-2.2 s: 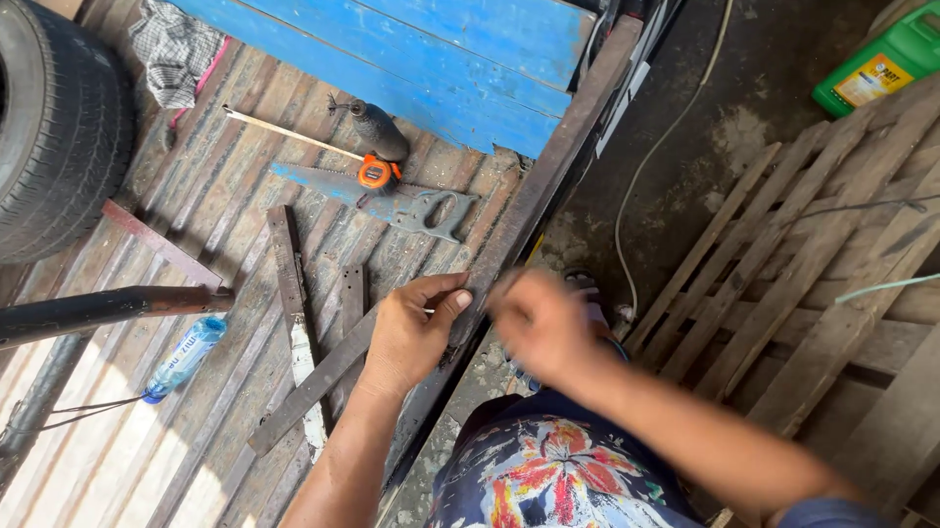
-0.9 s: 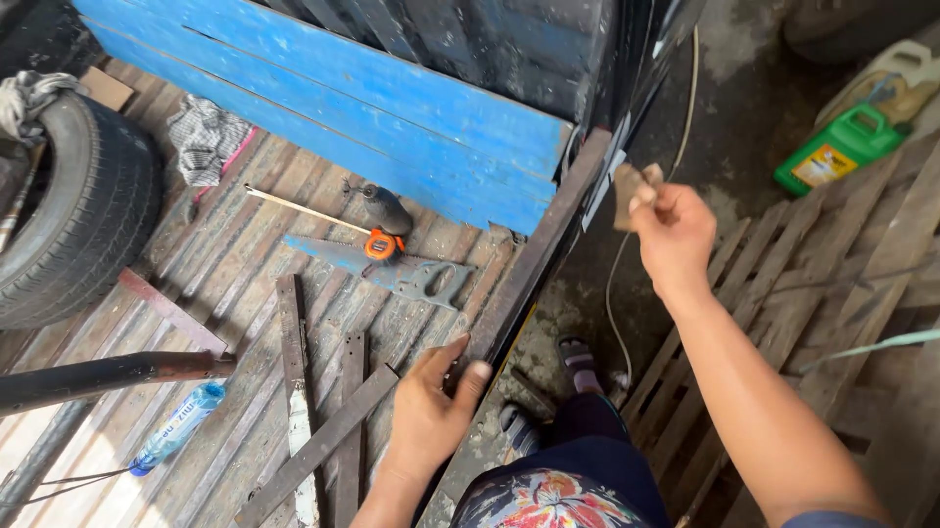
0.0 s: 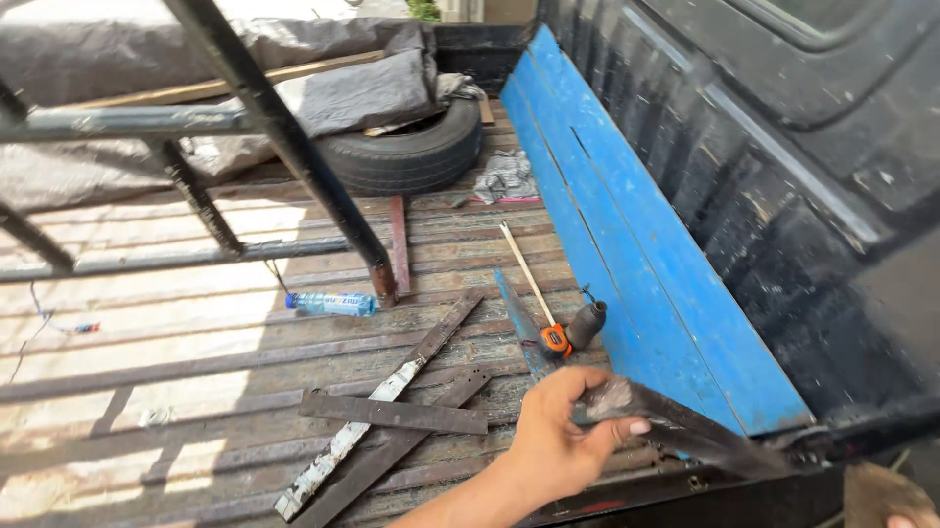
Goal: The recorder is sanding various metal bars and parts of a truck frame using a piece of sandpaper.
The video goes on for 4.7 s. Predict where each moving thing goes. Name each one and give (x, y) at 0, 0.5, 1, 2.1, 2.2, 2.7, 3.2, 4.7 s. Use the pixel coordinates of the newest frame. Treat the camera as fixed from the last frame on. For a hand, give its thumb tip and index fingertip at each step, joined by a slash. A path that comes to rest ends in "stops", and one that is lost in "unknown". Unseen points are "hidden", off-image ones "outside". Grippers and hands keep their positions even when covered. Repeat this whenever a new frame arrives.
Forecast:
long dark brown bar: (683, 430) (438, 390) (431, 383) (492, 394) (505, 401) (515, 430) (523, 448) (509, 462)
folded piece of brown sandpaper: (789, 483) (759, 468) (479, 527) (610, 382) (624, 344) (571, 357) (526, 460) (529, 448)
left hand: (641, 424)/(611, 393) (432, 330)/(427, 276) (267, 265)/(364, 240) (471, 333)/(513, 368) (484, 345)/(526, 388) (508, 378)/(533, 434) (519, 402)/(540, 446) (515, 426)/(528, 389)

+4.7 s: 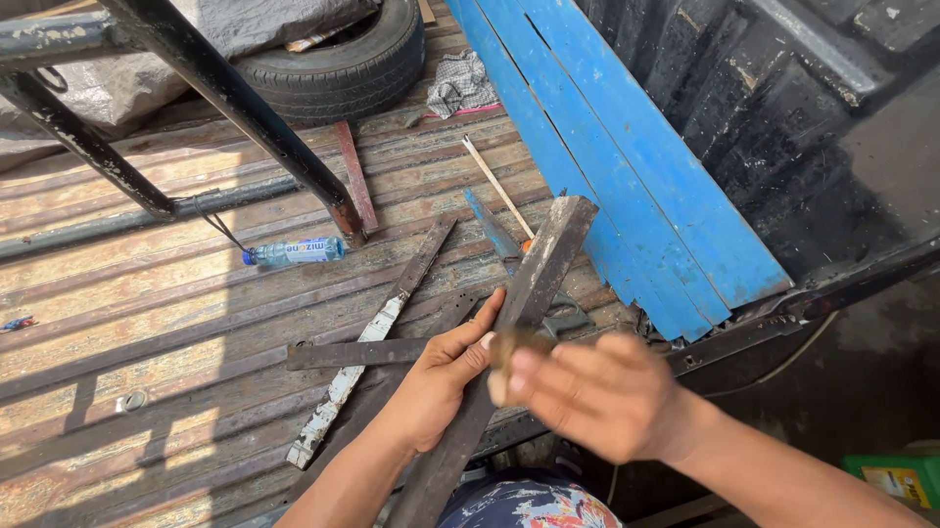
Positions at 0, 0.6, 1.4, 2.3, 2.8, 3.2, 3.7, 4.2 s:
long dark brown bar: (492, 374) (487, 383) (490, 389) (464, 377) (430, 259) (305, 272) (344, 306) (394, 315)
folded piece of brown sandpaper: (511, 359) (641, 214) (581, 266) (657, 244) (442, 293) (544, 346) (591, 374) (498, 359)
left hand: (493, 340)/(501, 300) (491, 355)/(499, 316) (518, 388)/(503, 370) (492, 360)/(486, 348) (395, 239)/(436, 232) (247, 267)/(317, 225) (276, 296)/(344, 269) (329, 280)/(403, 271)
right hand: (551, 363)/(541, 347) (629, 260)/(620, 248) (598, 290)/(582, 279) (667, 257)/(667, 226) (472, 297)/(451, 273) (572, 355)/(551, 338) (608, 388)/(604, 352) (513, 379)/(521, 338)

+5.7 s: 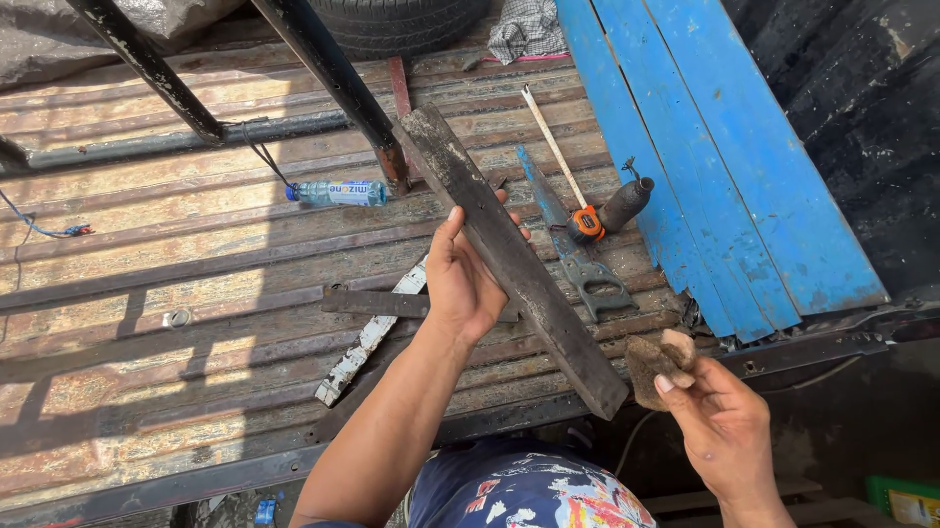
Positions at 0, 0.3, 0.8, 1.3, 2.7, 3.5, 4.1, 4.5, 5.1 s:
long dark brown bar: (511, 261) (512, 255) (517, 264) (529, 263) (611, 252) (554, 268) (543, 348) (607, 334) (656, 343)
folded piece of brown sandpaper: (658, 365) (660, 371) (648, 345) (644, 286) (580, 332) (672, 334) (699, 334) (893, 268) outside
left hand: (455, 209)/(504, 194) (463, 211)/(498, 198) (467, 223)/(520, 198) (500, 229)/(539, 216) (564, 209)/(565, 179) (451, 224)/(493, 197) (456, 329)/(463, 305) (498, 331)/(488, 310) (571, 355)/(557, 330)
right hand: (664, 383)/(664, 360) (667, 388)/(666, 367) (656, 369)/(659, 343) (674, 303)/(691, 296) (596, 379)/(612, 336) (636, 395)/(679, 351) (687, 402)/(717, 357) (820, 358)/(892, 286) outside

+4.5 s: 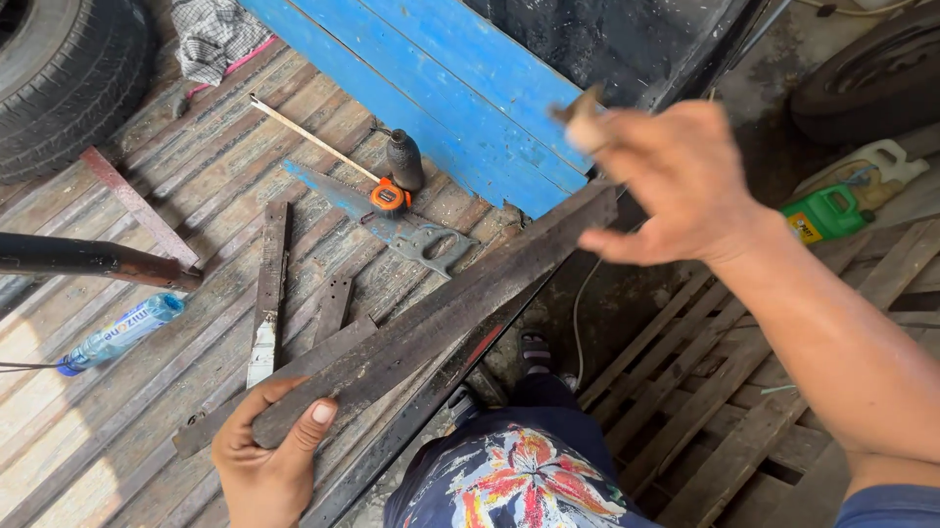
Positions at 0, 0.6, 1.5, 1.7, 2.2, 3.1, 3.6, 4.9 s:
long dark brown bar: (448, 311) (497, 285) (546, 263) (555, 259) (567, 252) (575, 244) stops
folded piece of brown sandpaper: (582, 120) (763, 202) (644, 251) (641, 252) (640, 257) (657, 253) (654, 259) (632, 252)
left hand: (326, 407)/(307, 391) (405, 378)/(382, 361) (484, 348)/(455, 329) (487, 348)/(463, 329) (498, 347)/(471, 330) (485, 379)/(459, 356) (486, 372)/(462, 354) (478, 376)/(455, 364)
right hand: (584, 241)/(594, 136) (780, 238)/(765, 209) (651, 267)/(647, 254) (647, 270)/(645, 255) (644, 272)/(642, 258) (661, 268)/(659, 254) (657, 275)/(656, 260) (634, 267)/(634, 261)

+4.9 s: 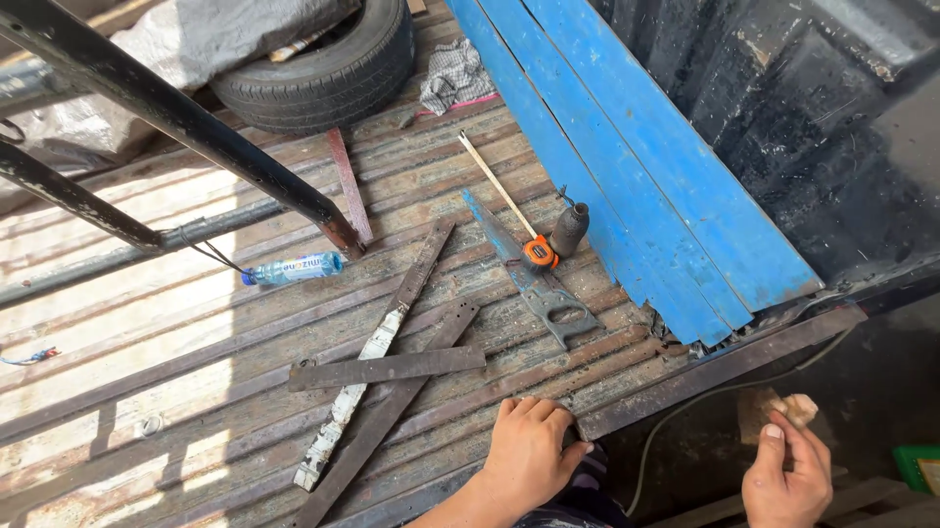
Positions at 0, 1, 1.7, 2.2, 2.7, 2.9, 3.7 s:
long dark brown bar: (723, 371) (723, 371) (723, 371) (731, 384) (686, 385) (692, 390) (700, 395)
folded piece of brown sandpaper: (773, 412) (769, 417) (772, 419) (787, 443) (838, 388) (850, 371) (813, 440)
left hand: (586, 452)/(568, 429) (590, 464)/(569, 417) (607, 461)/(592, 412) (624, 462)/(609, 400) (593, 467)/(583, 410) (594, 464)/(582, 420) (585, 444)/(578, 404)
right hand: (771, 428)/(772, 423) (768, 429)/(767, 421) (776, 430)/(776, 430) (780, 459)/(790, 452) (827, 405)/(887, 401) (840, 383)/(861, 380) (804, 458)/(825, 434)

